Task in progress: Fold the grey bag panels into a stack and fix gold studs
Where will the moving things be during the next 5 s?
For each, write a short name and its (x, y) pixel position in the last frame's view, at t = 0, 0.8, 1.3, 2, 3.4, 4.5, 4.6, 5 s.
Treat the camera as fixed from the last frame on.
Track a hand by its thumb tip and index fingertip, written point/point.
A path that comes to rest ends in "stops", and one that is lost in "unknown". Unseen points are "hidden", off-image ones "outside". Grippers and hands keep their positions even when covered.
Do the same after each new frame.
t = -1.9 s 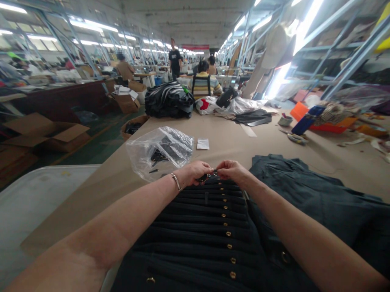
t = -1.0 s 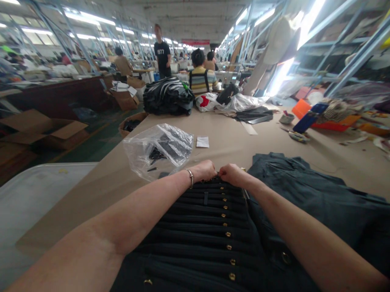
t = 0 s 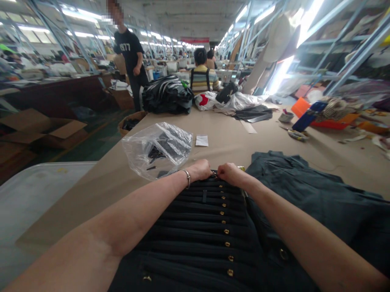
bunch of small black tabs with metal fittings: hidden (199, 179) hidden hidden (206, 186) hidden hidden (202, 185)
left hand: (212, 174)/(208, 175) (209, 170)/(208, 175) (213, 177)/(211, 181) (212, 179)/(210, 182) (213, 182)/(211, 186) (215, 184)/(213, 189) (215, 185)/(213, 188) (211, 179)/(208, 185)
right hand: (221, 174)/(219, 177) (215, 173)/(213, 176) (223, 178)/(219, 180) (223, 181)/(219, 182) (221, 182)/(218, 184) (226, 186)/(221, 186) (225, 186)/(221, 185) (220, 183)/(219, 184)

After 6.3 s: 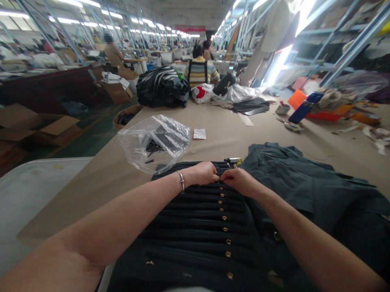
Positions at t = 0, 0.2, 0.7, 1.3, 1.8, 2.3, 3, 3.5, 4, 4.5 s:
left hand: (218, 180)/(213, 182) (217, 180)/(213, 183) (215, 179)/(210, 183) (211, 175)/(205, 179) (213, 164)/(215, 175) (211, 164)/(211, 173) (215, 180)/(211, 185) (216, 182)/(213, 187) (211, 176)/(205, 181) (209, 166)/(208, 174)
right hand: (225, 181)/(220, 182) (225, 182)/(221, 183) (225, 182)/(221, 183) (224, 175)/(222, 177) (205, 179)/(205, 174) (213, 168)/(215, 170) (222, 184)/(218, 185) (226, 187)/(221, 188) (222, 184)/(220, 186) (200, 189)/(199, 189)

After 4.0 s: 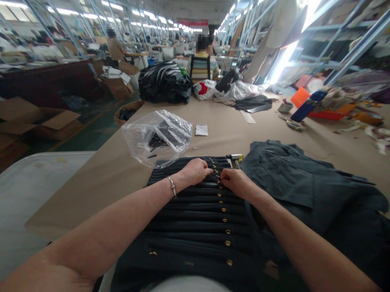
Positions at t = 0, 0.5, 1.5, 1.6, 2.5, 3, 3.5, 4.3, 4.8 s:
bunch of small black tabs with metal fittings: hidden (203, 178) hidden hidden hidden (208, 179) (207, 180) (205, 188) hidden
left hand: (213, 171)/(208, 176) (212, 161)/(211, 169) (216, 183)/(215, 185) (214, 185)/(214, 187) (208, 184)/(208, 187) (222, 164)/(217, 175) (222, 169)/(212, 171) (216, 182)/(214, 185) (215, 190)/(214, 194)
right hand: (224, 180)/(221, 181) (203, 182)/(202, 182) (226, 181)/(221, 183) (227, 184)/(222, 186) (227, 186)/(223, 189) (209, 181)/(209, 176) (208, 175)/(212, 176) (223, 181)/(221, 183) (226, 192)/(221, 192)

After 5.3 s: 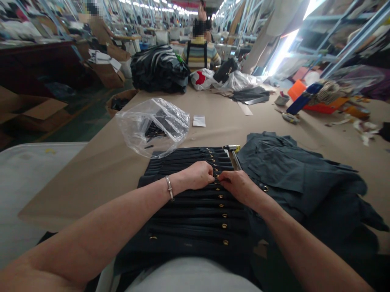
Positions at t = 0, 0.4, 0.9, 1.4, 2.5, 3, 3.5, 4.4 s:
small black tab: hidden hidden hidden hidden (207, 182) (216, 174) (218, 184) (217, 182)
left hand: (212, 179)/(211, 183) (210, 179)/(211, 182) (208, 180)/(208, 181) (206, 178)/(204, 181) (206, 160)/(209, 177) (212, 171)/(214, 182) (215, 184)/(212, 187) (212, 186)/(210, 189)
right hand: (223, 181)/(218, 183) (221, 180)/(219, 185) (221, 182)/(219, 184) (222, 182)/(219, 180) (202, 184)/(199, 181) (221, 176)/(221, 176) (223, 186)/(218, 186) (224, 189)/(220, 190)

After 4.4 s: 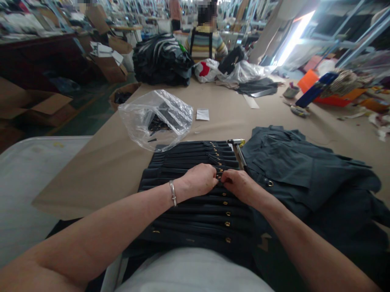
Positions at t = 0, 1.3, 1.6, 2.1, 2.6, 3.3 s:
small black tab: hidden (223, 179) (224, 189) (223, 188) hidden hidden
small black tab: hidden hidden hidden hidden (215, 180) (225, 181)
left hand: (216, 180)/(213, 183) (223, 179)/(217, 185) (223, 190)/(216, 195) (220, 189)/(215, 191) (226, 166)/(227, 176) (227, 174)/(222, 187)
right hand: (228, 183)/(223, 184) (226, 174)/(225, 179) (230, 191)/(225, 192) (229, 191)/(226, 193) (213, 184)/(211, 180) (227, 185)/(227, 187)

